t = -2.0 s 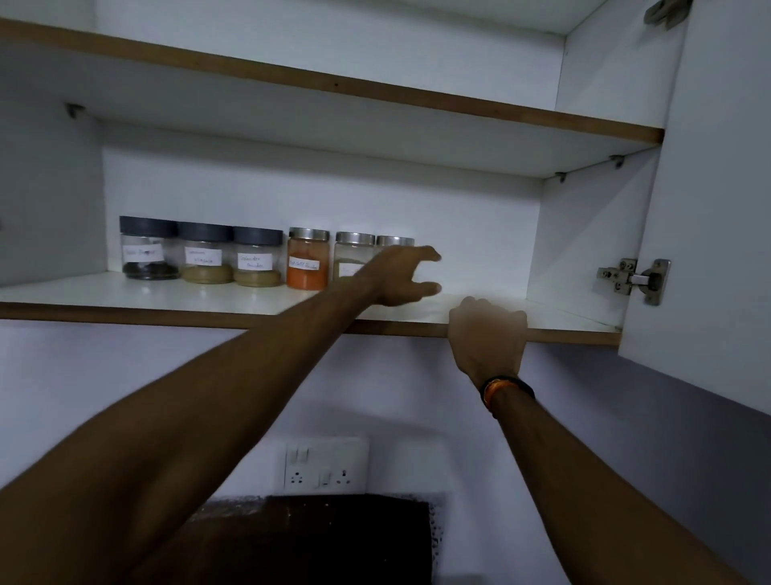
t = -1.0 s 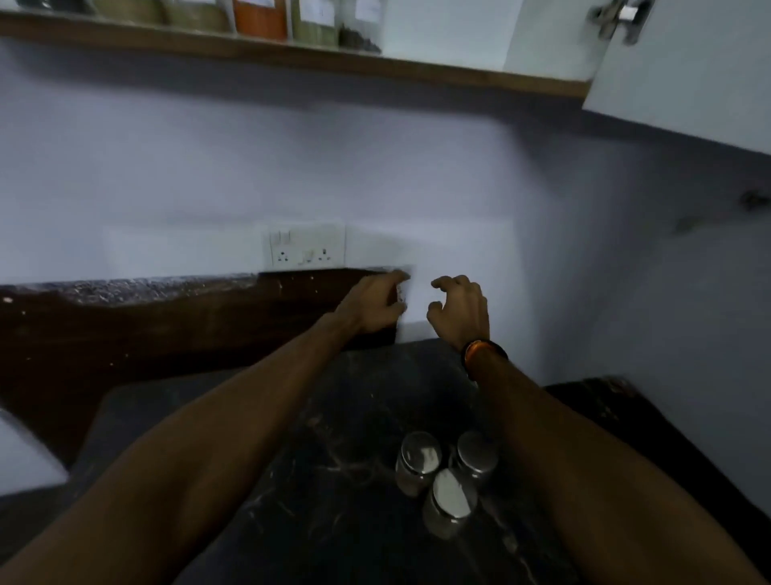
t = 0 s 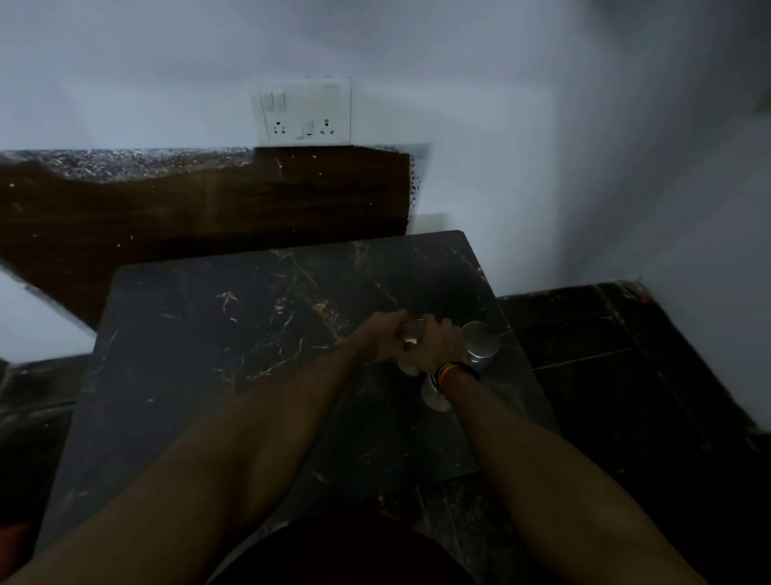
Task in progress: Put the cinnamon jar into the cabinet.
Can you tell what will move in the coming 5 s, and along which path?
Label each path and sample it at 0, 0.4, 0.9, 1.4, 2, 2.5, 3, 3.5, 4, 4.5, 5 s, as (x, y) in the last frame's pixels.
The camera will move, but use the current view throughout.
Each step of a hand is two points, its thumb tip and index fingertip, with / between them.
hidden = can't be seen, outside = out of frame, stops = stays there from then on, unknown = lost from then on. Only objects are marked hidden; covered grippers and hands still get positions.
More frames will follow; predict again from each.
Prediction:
steel-lidded glass cinnamon jar: (412, 347) (406, 349) (361, 310) (359, 251) (371, 140) outside outside outside outside outside outside
left hand: (411, 347)/(412, 326) (379, 344)/(383, 326) (335, 310)/(358, 319) (348, 271)/(351, 262) (342, 125)/(362, 138) outside outside outside outside outside outside
right hand: (402, 350)/(422, 329) (393, 350)/(417, 324) (371, 317)/(368, 273) (369, 229)/(374, 216) (383, 99)/(380, 91) outside outside outside outside outside outside

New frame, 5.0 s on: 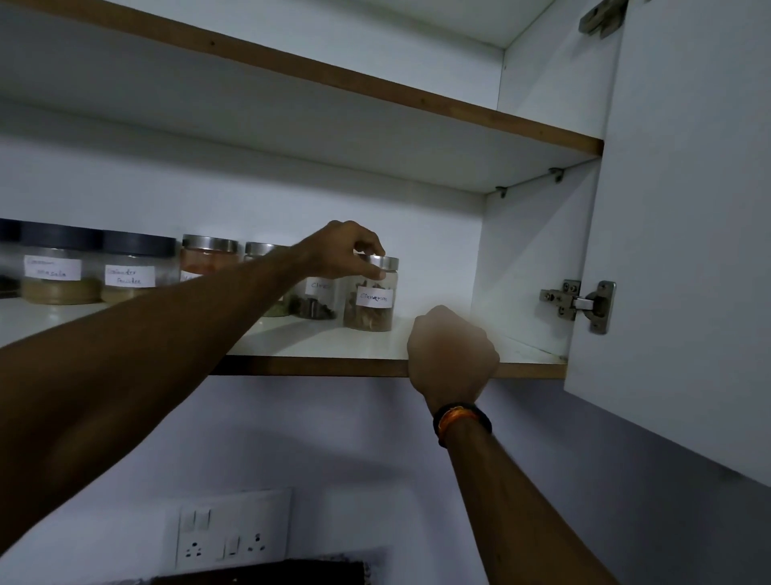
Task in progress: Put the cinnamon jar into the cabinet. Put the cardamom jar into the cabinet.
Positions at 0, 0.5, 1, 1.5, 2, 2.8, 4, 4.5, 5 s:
left hand: (382, 271)/(381, 258) (377, 269)/(374, 259) (373, 270)/(370, 262) (372, 270)/(371, 242) (394, 322)/(390, 280) outside/(414, 510) outside outside outside
right hand: (433, 315)/(427, 336) (433, 315)/(427, 331) (432, 316)/(427, 335) (432, 316)/(427, 340) (424, 341)/(418, 361) outside/(445, 533) outside outside outside

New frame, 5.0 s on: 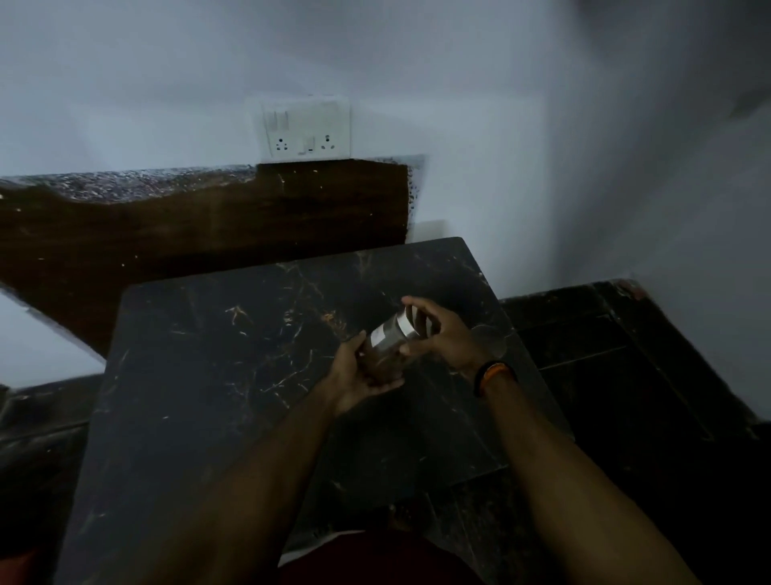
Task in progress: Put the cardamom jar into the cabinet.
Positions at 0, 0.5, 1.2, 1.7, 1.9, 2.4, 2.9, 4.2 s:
steel-lidded glass cardamom jar: (393, 339) (364, 295) (386, 240) (438, 107) (469, 30) outside outside outside
left hand: (369, 333)/(383, 342) (358, 312)/(362, 294) (383, 264)/(370, 233) (430, 75)/(418, 94) (457, 6)/(440, 28) outside outside outside
right hand: (402, 348)/(402, 299) (385, 277)/(393, 261) (401, 210)/(392, 213) (451, 64)/(433, 72) outside outside outside outside

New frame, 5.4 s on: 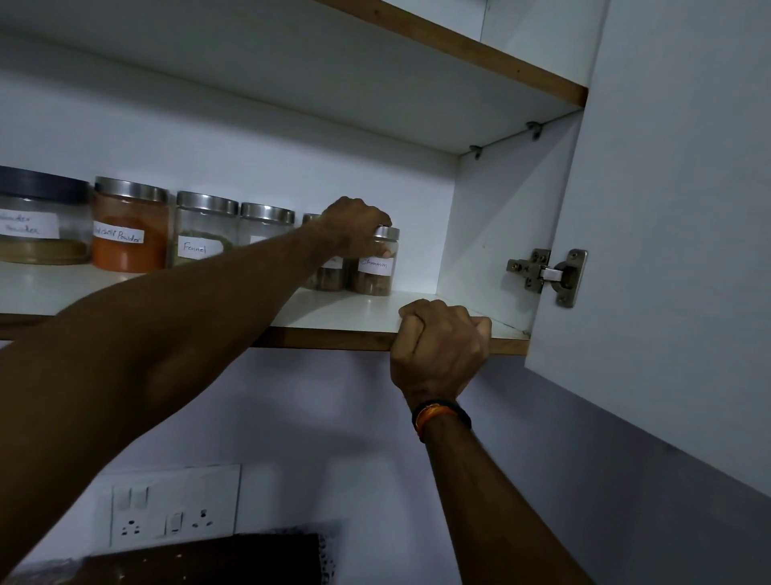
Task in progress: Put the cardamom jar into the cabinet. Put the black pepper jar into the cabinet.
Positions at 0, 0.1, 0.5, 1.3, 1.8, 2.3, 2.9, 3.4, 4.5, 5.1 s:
left hand: (387, 249)/(380, 231) (388, 246)/(386, 219) (408, 276)/(412, 229) (389, 578)/(413, 506) outside outside outside outside outside (331, 521)/(333, 523)
right hand: (422, 310)/(406, 322) (423, 310)/(408, 325) (419, 312)/(411, 336) (403, 550)/(411, 495) outside outside outside outside outside (372, 469)/(365, 445)

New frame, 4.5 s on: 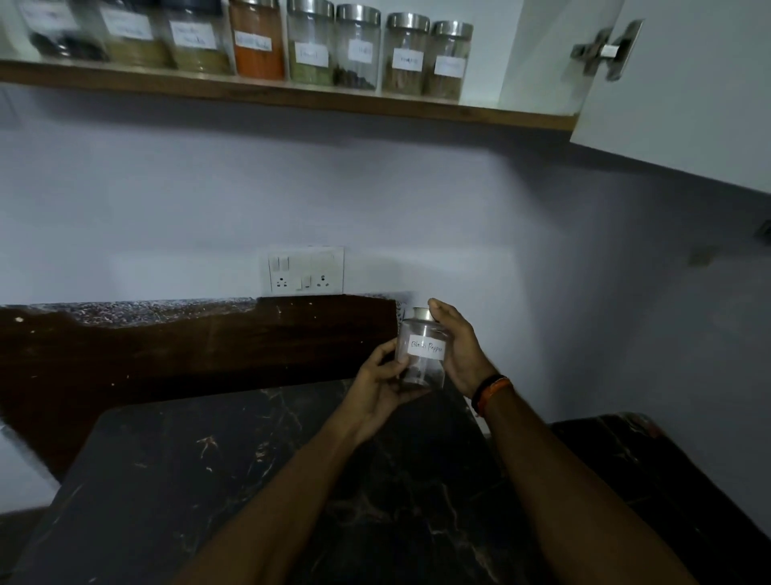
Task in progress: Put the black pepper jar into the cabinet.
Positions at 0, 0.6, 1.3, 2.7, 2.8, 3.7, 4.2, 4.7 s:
steel-lidded glass black pepper jar: (423, 349) (455, 217) (497, 79) (503, 61) (501, 62) (491, 68) stops
left hand: (412, 362)/(412, 343) (448, 189)/(441, 212) (515, 45)/(485, 47) (518, 39)/(506, 26) (519, 40)/(508, 27) (506, 49)/(497, 33) (503, 50)/(494, 36) (502, 46)/(496, 25)
right hand: (431, 307)/(423, 309) (468, 169)/(458, 171) outside/(505, 17) (533, 93)/(522, 112) stops

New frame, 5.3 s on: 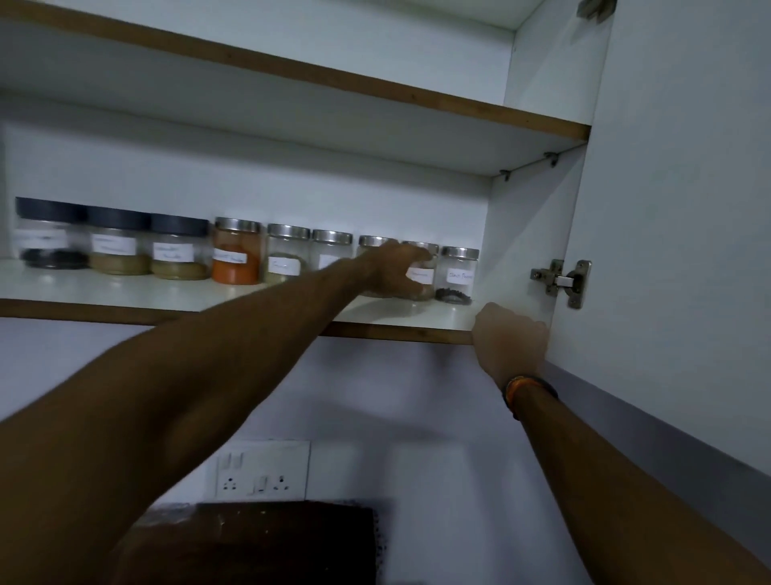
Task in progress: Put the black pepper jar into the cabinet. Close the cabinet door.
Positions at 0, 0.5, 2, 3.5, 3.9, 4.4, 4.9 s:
wood-grain cabinet door with white inner face: hidden outside outside outside outside (38, 39) (69, 59)
left hand: (430, 289)/(426, 264) (293, 323)/(298, 282) unknown
right hand: (495, 310)/(489, 331) (386, 326)/(387, 331) unknown

